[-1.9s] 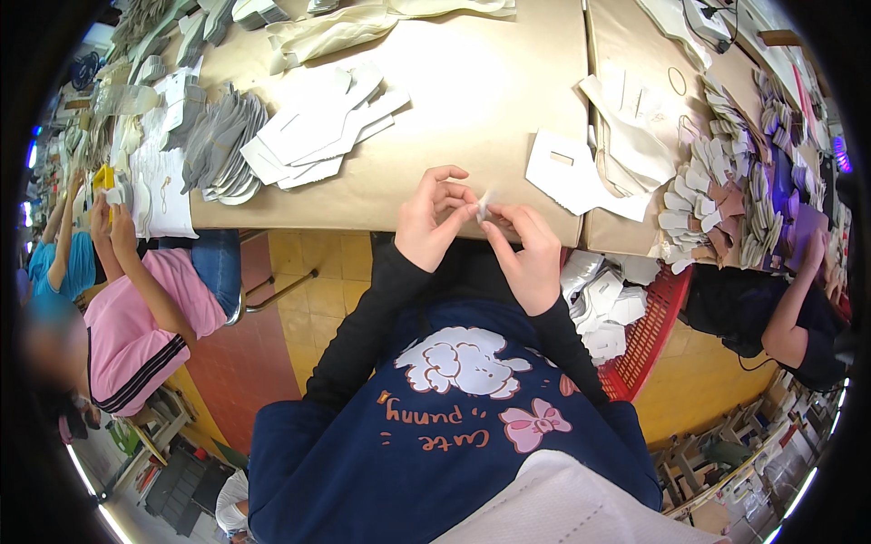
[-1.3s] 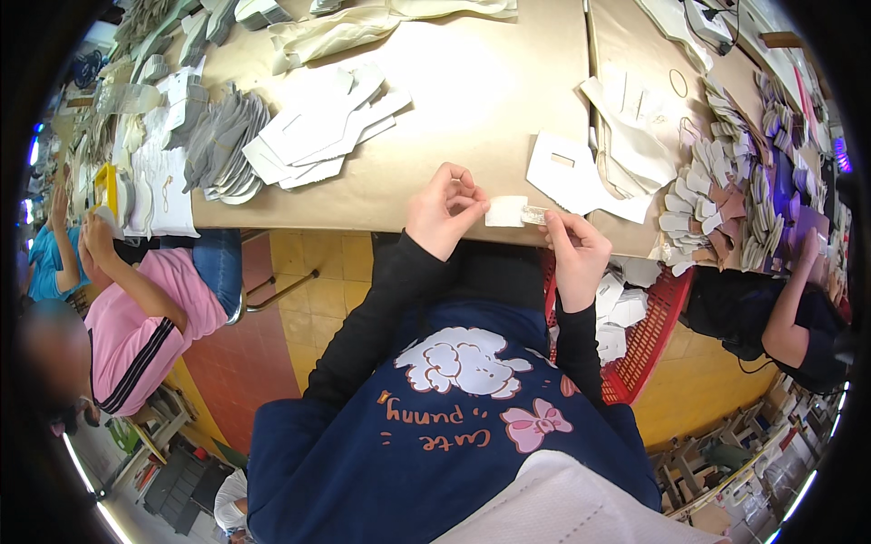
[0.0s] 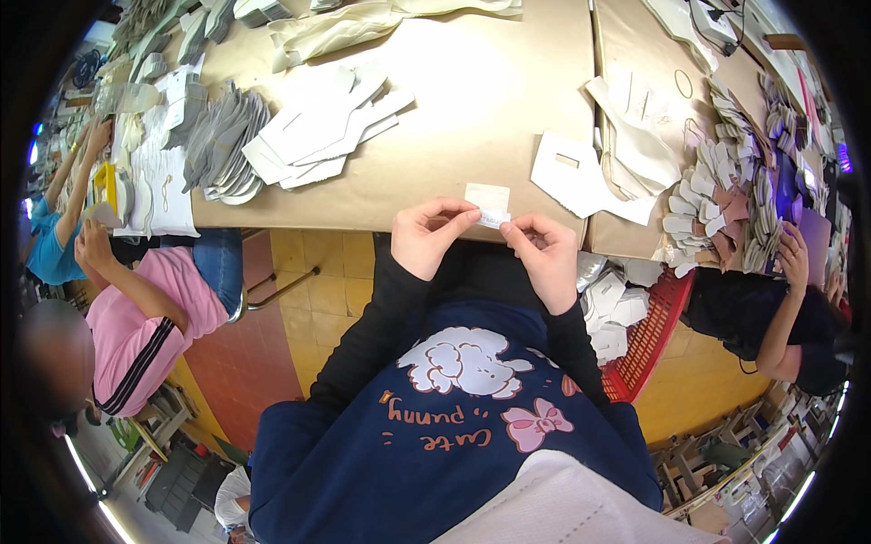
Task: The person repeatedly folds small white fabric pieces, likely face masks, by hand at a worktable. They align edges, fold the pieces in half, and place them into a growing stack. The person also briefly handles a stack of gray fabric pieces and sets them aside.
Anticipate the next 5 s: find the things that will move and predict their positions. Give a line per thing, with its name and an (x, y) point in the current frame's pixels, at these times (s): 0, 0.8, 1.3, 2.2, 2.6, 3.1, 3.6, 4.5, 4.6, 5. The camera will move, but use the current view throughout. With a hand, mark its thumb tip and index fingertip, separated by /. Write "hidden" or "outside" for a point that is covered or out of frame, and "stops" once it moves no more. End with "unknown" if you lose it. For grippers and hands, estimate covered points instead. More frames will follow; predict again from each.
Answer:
small white printed label: (493, 219) (484, 205) stops
white fabric piece with a slot: (577, 178) (577, 178) (577, 178) (577, 178) (577, 178) (577, 178) (570, 184) (494, 215) stops
left hand: (470, 214)/(472, 210) (466, 202)/(455, 178) (467, 200)/(450, 173) (472, 200)/(453, 177) (464, 221)/(476, 201) (456, 224)/(472, 206) (448, 211)/(457, 199) (458, 207)/(458, 198) stops
right hand: (503, 228)/(502, 230) (501, 208)/(510, 214) (502, 207)/(511, 216) (502, 206)/(514, 209) (491, 234)/(493, 197) (556, 209)/(568, 188) (585, 206)/(591, 202) (520, 224)/(524, 208) stops

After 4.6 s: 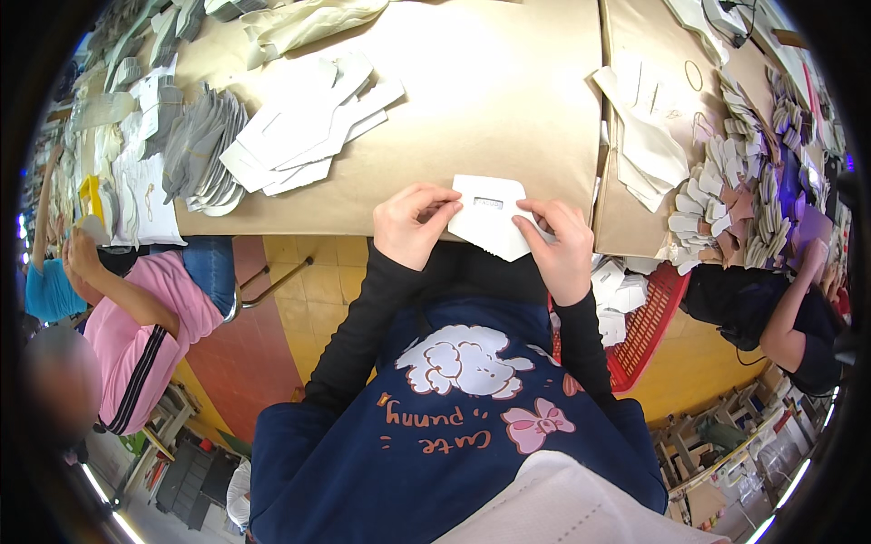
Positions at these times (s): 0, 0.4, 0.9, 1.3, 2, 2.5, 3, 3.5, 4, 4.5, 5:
white fabric piece with a slot: (494, 218) (492, 216) (491, 215) (491, 215) (490, 216) (489, 217) (487, 217) (487, 220) (495, 217) (494, 212) (316, 108)
left hand: (454, 204)/(453, 196) (452, 204)/(451, 196) (453, 203)/(454, 196) (454, 203)/(457, 194) (453, 201)/(456, 194) (453, 201)/(457, 194) (457, 205)/(459, 192) (464, 204)/(465, 190) (461, 197)/(463, 175) (467, 180)/(453, 160) (327, 106)/(284, 61)
right hand: (519, 222)/(523, 205) (517, 219)/(522, 205) (517, 219)/(522, 204) (517, 218)/(521, 203) (516, 216)/(520, 202) (518, 215)/(516, 196) (510, 214)/(505, 189) (494, 206)/(489, 185) (510, 202)/(512, 181) (535, 201)/(547, 172) (544, 215)/(543, 192)

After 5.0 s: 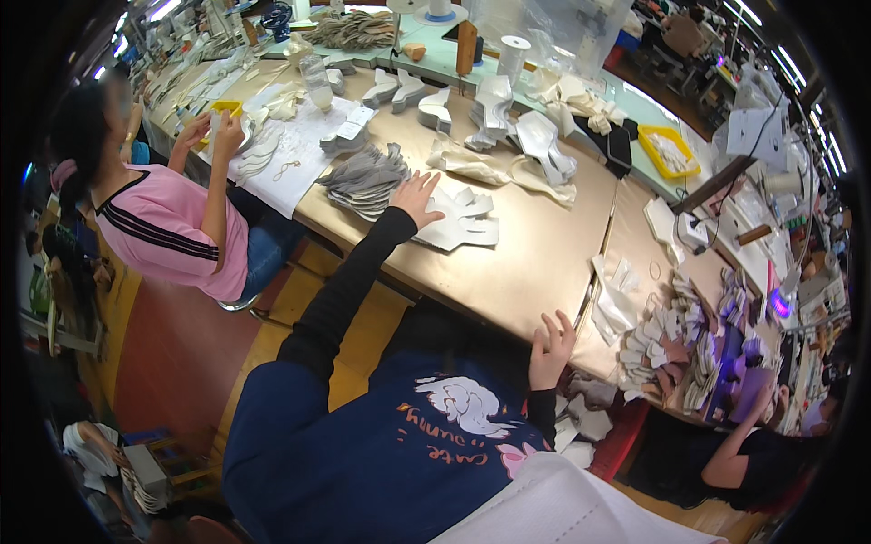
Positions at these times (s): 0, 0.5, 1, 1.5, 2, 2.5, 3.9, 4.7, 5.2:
stack of white fabric pieces with gray backs: (452, 222) (456, 235) (494, 244) (532, 248) (523, 253) (511, 253) (522, 271) (533, 270) (532, 271)
left hand: (441, 217)/(437, 175) (437, 245)/(426, 216) (475, 264)/(467, 265) (488, 221)/(478, 191) (499, 272)/(513, 219) (511, 294)/(536, 263) (503, 296)/(501, 270) (498, 286)/(506, 262) (493, 294)/(498, 256)
right hand: (540, 333)/(545, 316) (503, 321)/(501, 308) (462, 307)/(484, 262) (549, 286)/(554, 269) (521, 287)/(550, 252) (560, 274)/(561, 253) (536, 294)/(543, 265) (531, 287)/(543, 257) (527, 294)/(541, 259)

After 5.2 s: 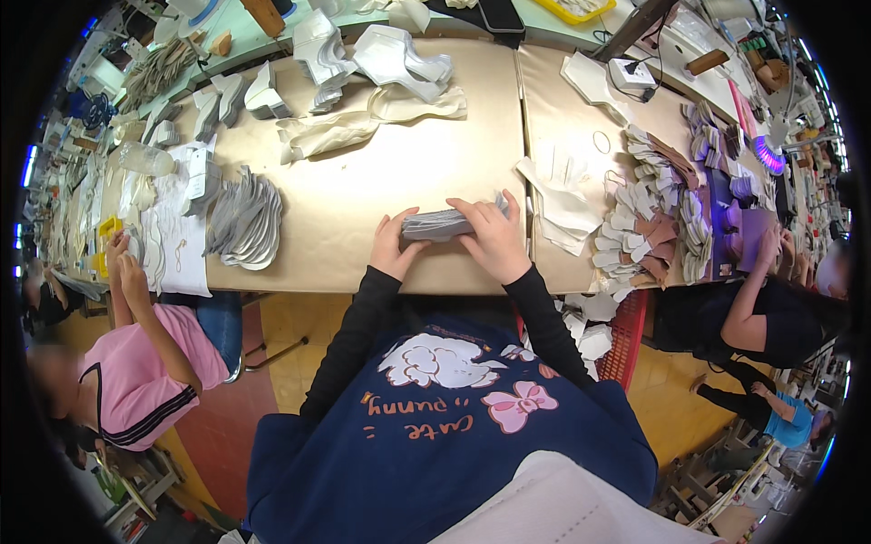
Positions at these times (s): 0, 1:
stack of white fabric pieces with gray backs: (449, 223) (421, 205)
left hand: (427, 249)/(412, 206) (414, 214)/(416, 185)
right hand: (460, 239)/(455, 200) (579, 214)/(591, 197)

